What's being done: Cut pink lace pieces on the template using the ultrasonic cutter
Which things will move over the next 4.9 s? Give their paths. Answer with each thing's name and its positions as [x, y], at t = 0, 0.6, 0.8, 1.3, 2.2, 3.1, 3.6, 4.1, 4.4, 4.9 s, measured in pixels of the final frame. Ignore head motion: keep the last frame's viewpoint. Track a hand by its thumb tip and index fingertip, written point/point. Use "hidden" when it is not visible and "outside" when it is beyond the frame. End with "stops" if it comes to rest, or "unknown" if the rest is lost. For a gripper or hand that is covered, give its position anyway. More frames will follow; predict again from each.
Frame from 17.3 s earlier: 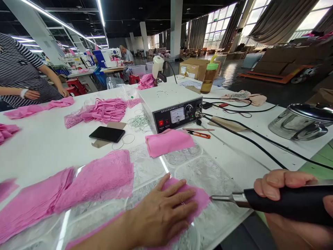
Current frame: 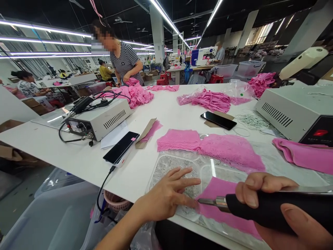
black handheld ultrasonic cutter: [278, 210] [281, 205] [319, 184] outside outside [303, 172] [303, 173] [292, 176] [287, 175] [279, 181]
left hand: [179, 192]/[197, 207] [176, 196]/[197, 207] [180, 199]/[201, 202] [212, 204]/[220, 196] [214, 204]/[218, 193] [214, 212]/[219, 194] [217, 212]/[220, 193] [201, 233]/[203, 208] [200, 234]/[202, 210] [197, 240]/[200, 213]
right hand: [284, 200]/[266, 194] [280, 193]/[265, 188] [300, 171]/[296, 169] [308, 162]/[302, 159] [327, 156]/[314, 155] [280, 161]/[277, 159] [278, 161]/[276, 162] [280, 163]/[277, 164] [274, 163]/[271, 165] [275, 169]/[270, 169]

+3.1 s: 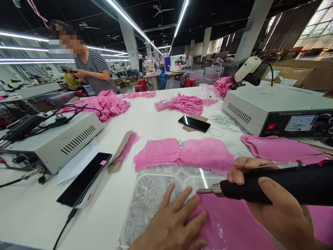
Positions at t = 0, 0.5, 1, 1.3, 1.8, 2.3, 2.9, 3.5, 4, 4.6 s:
black handheld ultrasonic cutter: [276, 186] [276, 188] [268, 193] [263, 193] [258, 202] [270, 200] [313, 187] [316, 186] [327, 185] outside
left hand: [205, 240]/[206, 214] [207, 242]/[207, 213] outside/[192, 239] outside/[192, 242] outside/[190, 247] outside/[190, 247] [201, 234]/[207, 209] [202, 238]/[207, 207] [201, 235]/[204, 207] [207, 230]/[210, 204]
right hand: [254, 176]/[250, 171] [252, 176]/[250, 176] [255, 180]/[251, 178] [250, 180]/[247, 180] [252, 189]/[247, 186] [258, 190]/[251, 187] [279, 173]/[274, 173] [282, 173]/[276, 173] [279, 170]/[277, 172] [302, 171]/[298, 172]

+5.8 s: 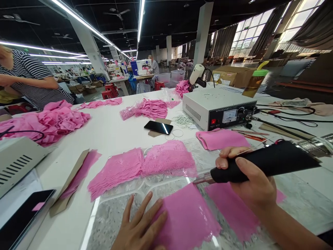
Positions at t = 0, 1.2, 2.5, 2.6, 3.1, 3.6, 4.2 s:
black handheld ultrasonic cutter: [263, 162] [280, 170] [298, 175] [298, 175] [301, 170] [304, 178] [289, 168]
left hand: [165, 242]/[167, 213] outside/[219, 222] outside/[217, 225] outside/[217, 225] [211, 214]/[215, 204] [205, 186]/[207, 190] [260, 247]/[239, 226]
right hand: [237, 158]/[236, 159] [256, 164]/[252, 164] [270, 172]/[262, 170] [265, 171]/[261, 172] [278, 163]/[278, 161] [285, 170]/[284, 165] [268, 162]/[263, 160]

